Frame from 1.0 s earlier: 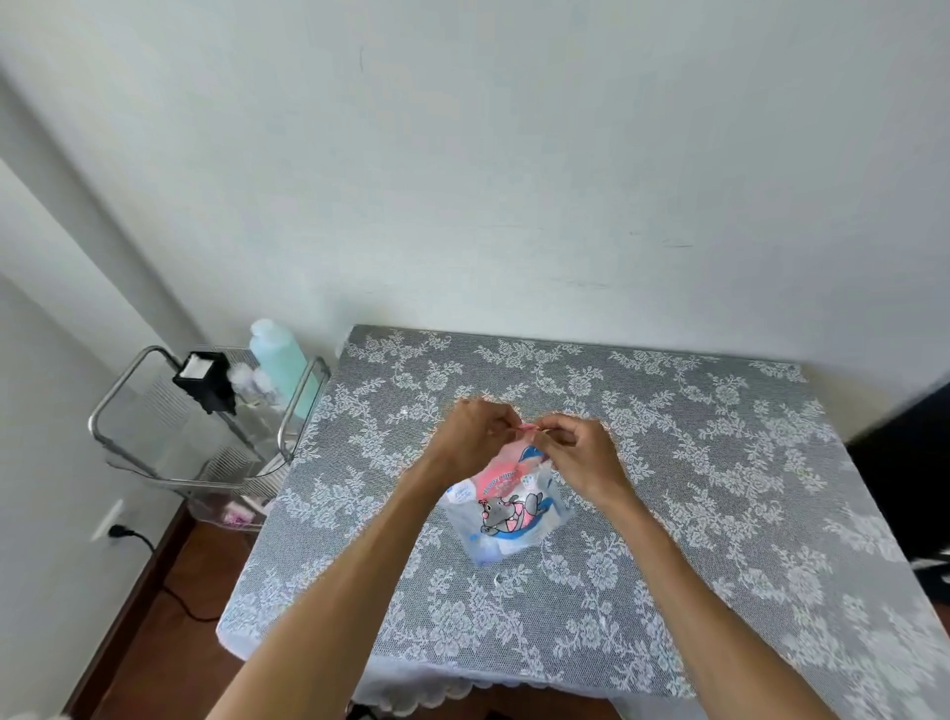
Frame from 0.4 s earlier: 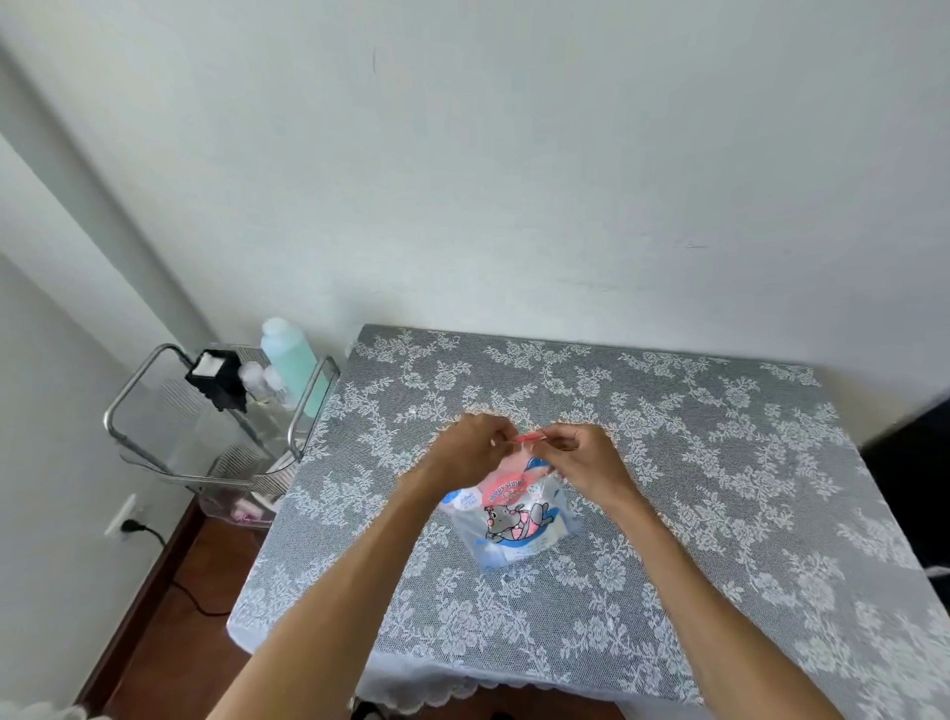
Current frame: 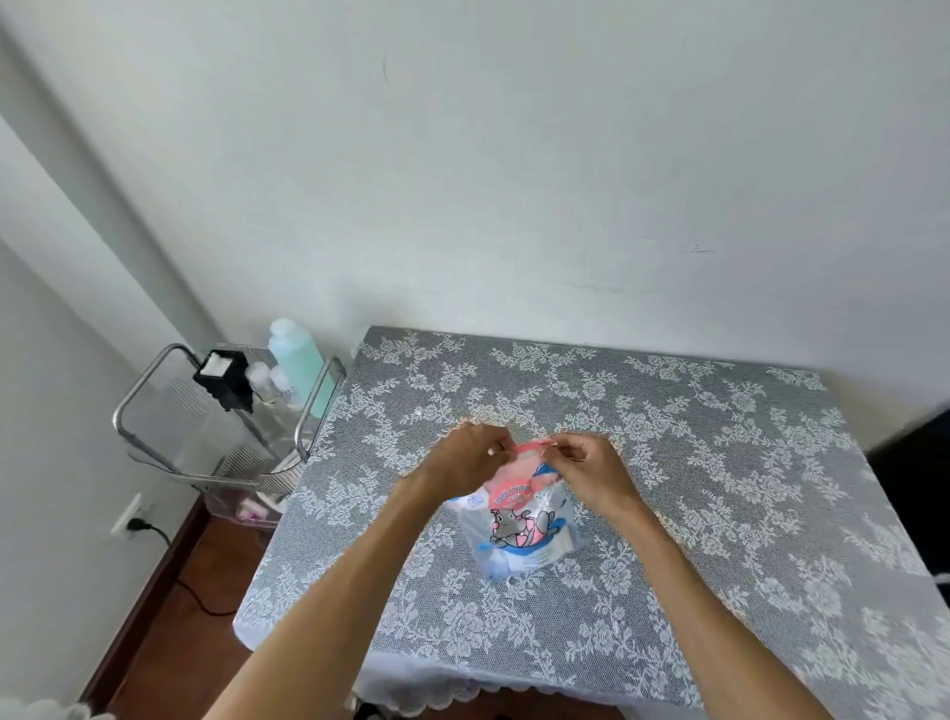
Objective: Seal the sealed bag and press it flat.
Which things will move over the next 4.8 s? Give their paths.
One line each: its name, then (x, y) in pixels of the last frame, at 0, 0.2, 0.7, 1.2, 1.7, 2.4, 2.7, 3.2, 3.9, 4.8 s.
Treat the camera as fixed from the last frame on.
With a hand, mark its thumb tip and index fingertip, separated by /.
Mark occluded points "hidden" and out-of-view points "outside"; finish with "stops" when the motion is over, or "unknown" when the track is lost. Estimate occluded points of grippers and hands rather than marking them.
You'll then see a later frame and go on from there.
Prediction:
pink and blue zip bag with cartoon hippo: (518, 515) (516, 510) (520, 515) (532, 515) (533, 513) (530, 508) (527, 492) (518, 496) (525, 523) (520, 540)
left hand: (509, 451)/(511, 451) (511, 454)/(513, 454) (505, 461)/(505, 461) (501, 460)/(501, 464) (494, 463)/(488, 468) (482, 455)/(487, 459) (476, 441)/(480, 449) (505, 454)/(506, 449) (509, 505)/(496, 483) (516, 551)/(518, 510)
right hand: (538, 451)/(541, 449) (529, 462)/(529, 458) (548, 468)/(545, 464) (548, 472)/(550, 465) (556, 470)/(556, 473) (581, 463)/(580, 466) (587, 455)/(574, 456) (556, 466)/(554, 468) (565, 482)/(566, 477) (523, 539)/(532, 505)

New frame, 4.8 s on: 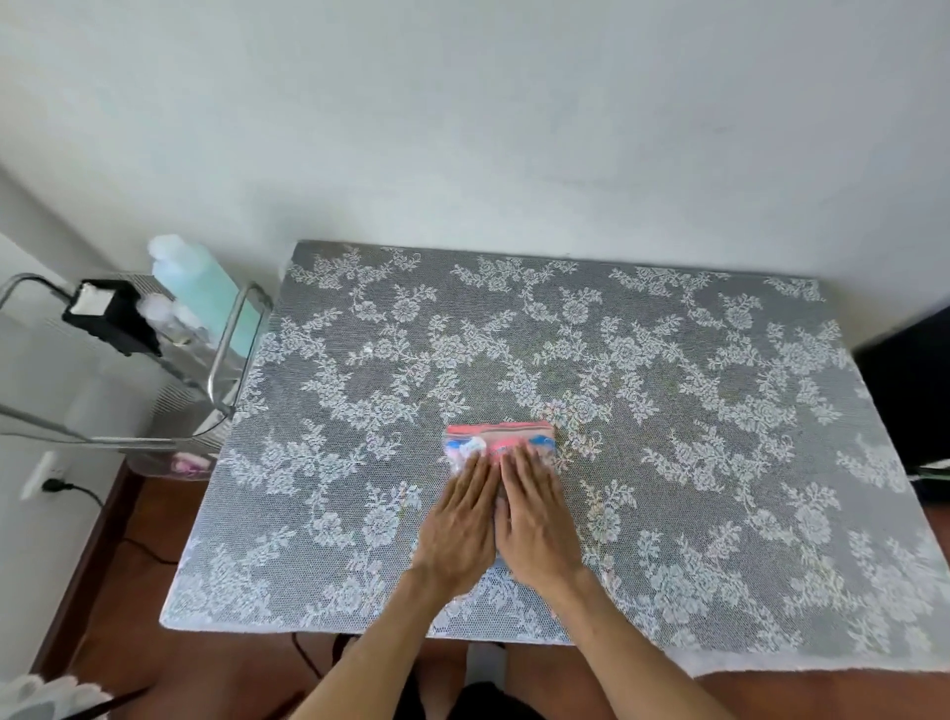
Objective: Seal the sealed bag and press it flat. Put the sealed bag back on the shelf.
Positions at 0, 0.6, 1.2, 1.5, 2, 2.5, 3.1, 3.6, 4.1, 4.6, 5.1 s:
pink and blue zip bag with cartoon hippo: (499, 494) (501, 493) (502, 490) (502, 490) (502, 488) (507, 494) (478, 449) (316, 374) (98, 345) (150, 376) (196, 395)
left hand: (495, 509)/(495, 462) (498, 471)/(498, 433) (498, 471)/(494, 432) (494, 468)/(488, 429) (498, 468)/(477, 419) (444, 465)/(435, 465) (416, 443)/(430, 446) (232, 373)/(259, 380) (12, 360)/(42, 361) (101, 394)/(108, 385) (150, 402)/(154, 397)
right hand: (502, 493)/(510, 453) (501, 469)/(508, 429) (504, 462)/(511, 427) (497, 468)/(514, 423) (506, 463)/(520, 419) (563, 459)/(569, 457) (523, 434)/(516, 448) (364, 350)/(368, 363) (144, 336)/(150, 341) (188, 369)/(194, 363) (229, 393)/(251, 389)

